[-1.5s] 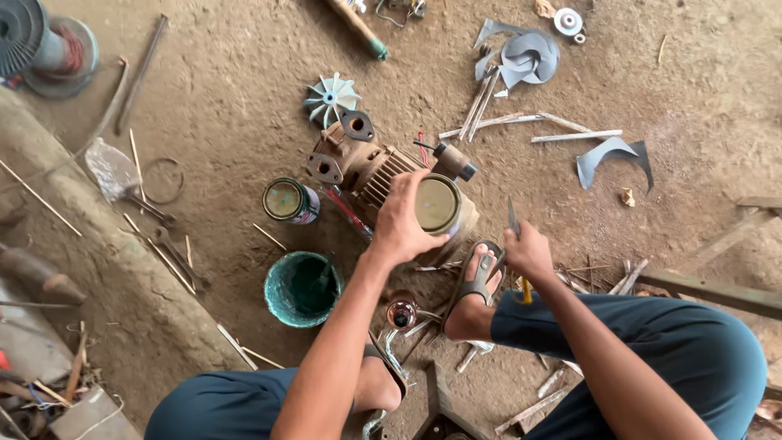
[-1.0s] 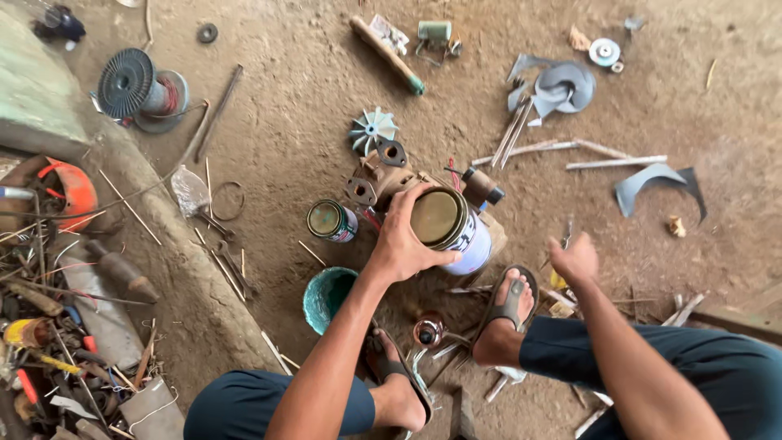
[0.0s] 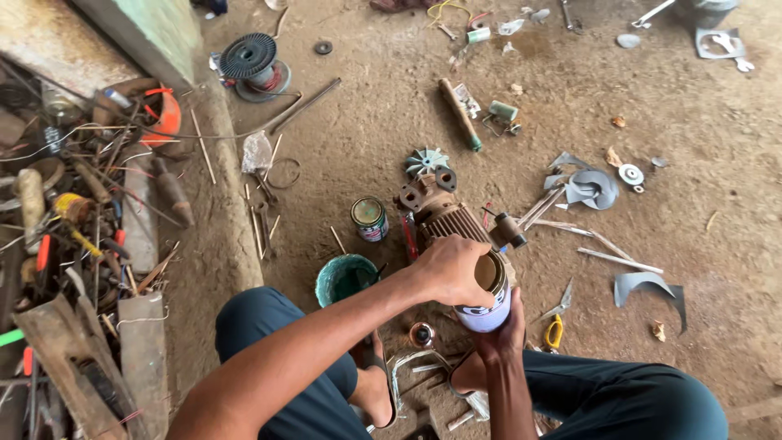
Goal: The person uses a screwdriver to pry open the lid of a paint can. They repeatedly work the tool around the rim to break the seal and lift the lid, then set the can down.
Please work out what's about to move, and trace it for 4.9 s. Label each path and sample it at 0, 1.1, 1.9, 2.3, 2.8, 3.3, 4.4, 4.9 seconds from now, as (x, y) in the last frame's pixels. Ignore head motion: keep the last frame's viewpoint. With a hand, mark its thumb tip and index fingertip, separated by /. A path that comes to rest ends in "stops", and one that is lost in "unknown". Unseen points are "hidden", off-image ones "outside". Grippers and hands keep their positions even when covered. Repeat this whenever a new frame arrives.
lavender-labelled paint can: (484, 297) (504, 275) (498, 262) (489, 269) (482, 262) (486, 269) (501, 275) (502, 269)
round gold can lid: (486, 271) (505, 271) (495, 264) hidden hidden hidden (509, 275) (511, 268)
left hand: (490, 300)/(479, 262) (515, 298)/(485, 243) (514, 286)/(496, 235) (518, 291)/(484, 244) (514, 283)/(486, 244) (520, 286)/(485, 246) (532, 299)/(494, 249) (533, 300)/(497, 241)
right hand: (519, 288)/(489, 274) (523, 257)/(516, 262) (489, 247)/(501, 241) (486, 248)/(493, 247) (472, 248)/(485, 244) (477, 245)/(487, 249) (516, 307)/(505, 248) (518, 299)/(495, 239)

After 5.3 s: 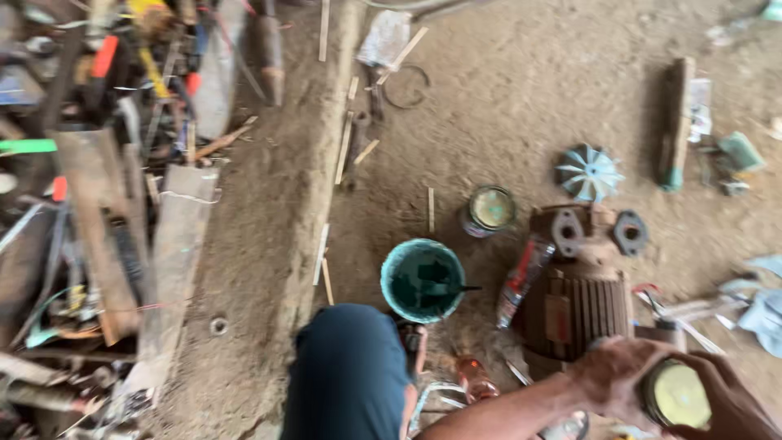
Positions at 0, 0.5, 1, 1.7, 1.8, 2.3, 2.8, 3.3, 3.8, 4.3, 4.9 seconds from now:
lavender-labelled paint can: (666, 391) (650, 394) (647, 403) (649, 390) (645, 388) (636, 384) (634, 380) (575, 396) (567, 435) (512, 434) (484, 417)
round gold can lid: (681, 395) (676, 416) (680, 432) (664, 404) (660, 403) (648, 401) (648, 394) (583, 412) outside outside (477, 421)
small clear bottle with dark cap: (475, 379) (475, 379) (475, 379) (475, 379) (475, 379) (475, 379) (475, 379) (475, 379) (475, 378) (505, 375) (511, 357)
left hand: outside/(686, 355) outside/(680, 371) outside/(682, 384) outside/(658, 358) outside/(654, 361) (652, 437)/(653, 364) (640, 428)/(645, 355) (591, 437)/(584, 362) (473, 409)/(492, 402) (501, 385)/(503, 370) (498, 374)/(512, 344)
right hand: (659, 425)/(672, 344) outside/(670, 381) outside/(676, 389) outside/(653, 360) outside/(654, 362) (628, 434)/(657, 359) outside/(643, 349) outside/(591, 368) outside/(604, 419) outside/(528, 412) (458, 434)/(492, 384)

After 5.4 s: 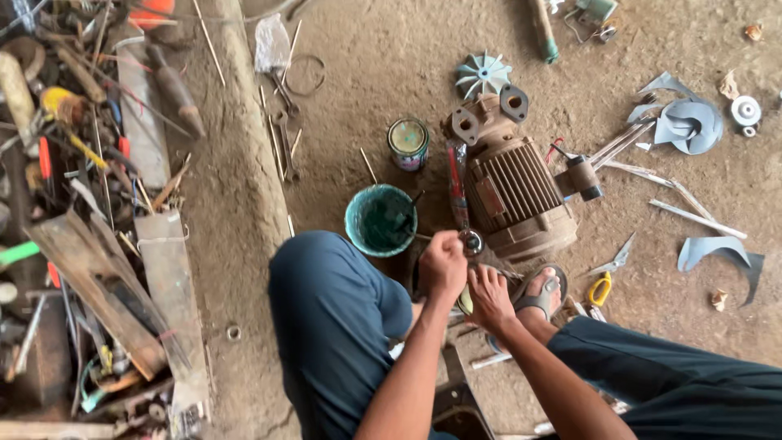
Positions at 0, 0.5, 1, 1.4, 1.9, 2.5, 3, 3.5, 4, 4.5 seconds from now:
round gold can lid: (466, 299) (471, 307) (475, 311) (473, 319) (473, 313) (495, 266) stops
screwdriver: hidden (451, 275) (452, 287) (453, 300) (453, 292) (455, 263) (451, 264) hidden hidden hidden
thin wooden stick: hidden hidden hidden hidden hidden hidden hidden hidden (528, 305) (514, 294)
left hand: (456, 238)/(455, 234) (469, 267)/(460, 281) (475, 303)/(464, 307) (477, 295)/(464, 297) (465, 271)/(461, 281) (456, 252)/(457, 266) (444, 242)/(449, 252) (426, 214)/(433, 218) (427, 196)/(434, 196) (411, 201)/(422, 199)
right hand: (466, 319)/(470, 269) (466, 328)/(476, 279) (476, 313)/(484, 291) (470, 313)/(481, 297) (472, 308)/(478, 284) (570, 293)/(580, 294) (567, 293)/(573, 294) (576, 278)/(568, 285) (541, 303)/(542, 309) (516, 297)/(519, 307)

